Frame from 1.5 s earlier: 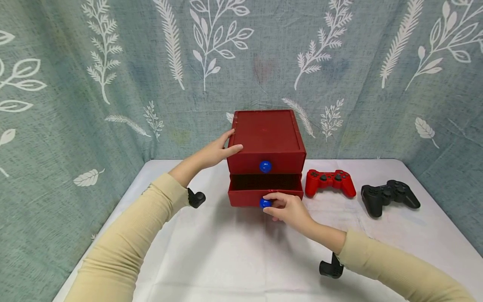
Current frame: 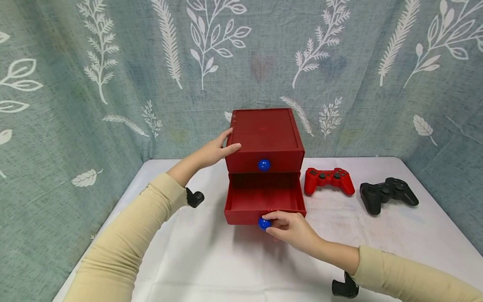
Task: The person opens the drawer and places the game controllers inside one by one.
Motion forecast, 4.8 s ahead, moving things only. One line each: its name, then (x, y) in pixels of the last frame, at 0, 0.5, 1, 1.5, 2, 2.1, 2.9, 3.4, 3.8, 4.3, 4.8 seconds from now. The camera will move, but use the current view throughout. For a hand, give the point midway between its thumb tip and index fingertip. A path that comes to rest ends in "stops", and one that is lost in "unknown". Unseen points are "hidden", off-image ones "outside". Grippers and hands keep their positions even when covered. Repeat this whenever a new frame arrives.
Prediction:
right hand: (254, 225) (254, 225) (256, 226) (256, 225) (256, 226) (256, 226) (294, 185) (310, 163) (316, 160) (322, 160) (324, 166)

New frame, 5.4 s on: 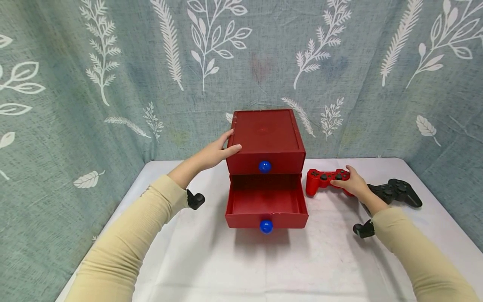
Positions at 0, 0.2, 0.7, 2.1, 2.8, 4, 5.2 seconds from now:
red game controller: (331, 180) (331, 180) (329, 180) (327, 184) (334, 174) (339, 178) (294, 183)
right hand: (329, 172) (329, 173) (327, 177) (326, 184) (336, 172) (344, 171) (302, 174)

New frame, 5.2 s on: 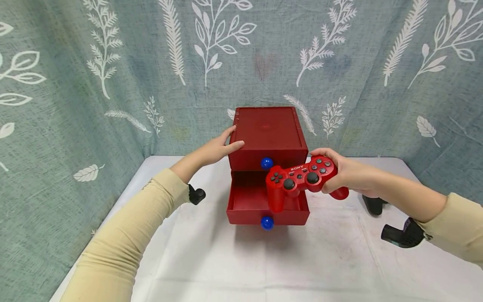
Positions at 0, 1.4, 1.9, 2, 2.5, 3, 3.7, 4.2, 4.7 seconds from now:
red game controller: (303, 179) (275, 182) (268, 184) (267, 184) (266, 187) (263, 192) stops
right hand: (305, 172) (281, 176) (276, 179) (275, 180) (274, 183) (269, 187) (270, 192) stops

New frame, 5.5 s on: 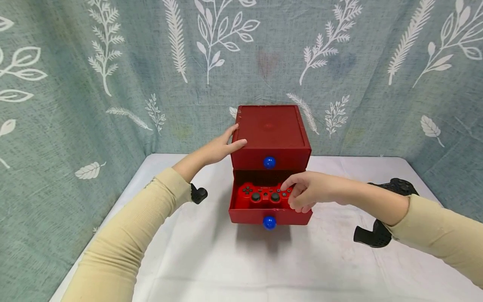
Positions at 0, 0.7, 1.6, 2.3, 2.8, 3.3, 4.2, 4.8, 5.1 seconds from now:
red drawer with blue knob: (270, 213) (270, 213) (271, 213) (269, 207) (269, 193) (269, 185) (269, 177) stops
right hand: (277, 198) (267, 221) (259, 224) (258, 216) (259, 201) (258, 191) (258, 181) (260, 181) (266, 184)

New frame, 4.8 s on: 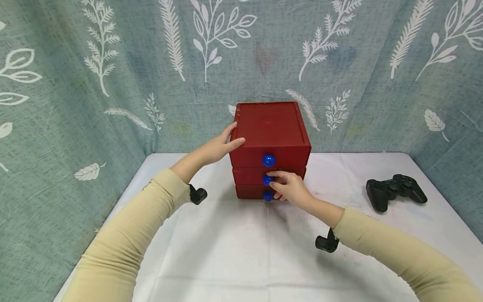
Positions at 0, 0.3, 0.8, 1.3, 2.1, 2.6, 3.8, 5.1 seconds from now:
red drawer with blue knob: (269, 192) (269, 192) (269, 192) (269, 192) (268, 192) (268, 192) (268, 203) (268, 226)
right hand: (259, 180) (265, 183) (265, 191) (264, 196) (256, 196) (257, 195) (256, 209) (257, 233)

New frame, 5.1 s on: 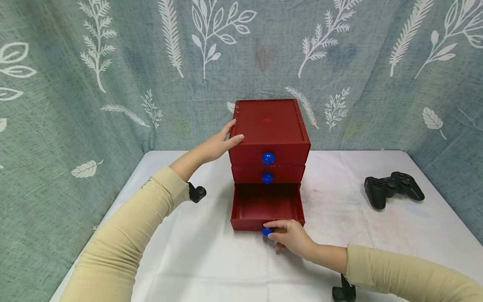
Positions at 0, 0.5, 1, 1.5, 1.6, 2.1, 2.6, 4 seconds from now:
right hand: (256, 231) (256, 233) (259, 233) (265, 234) (267, 232) (279, 207) (304, 176) (377, 145)

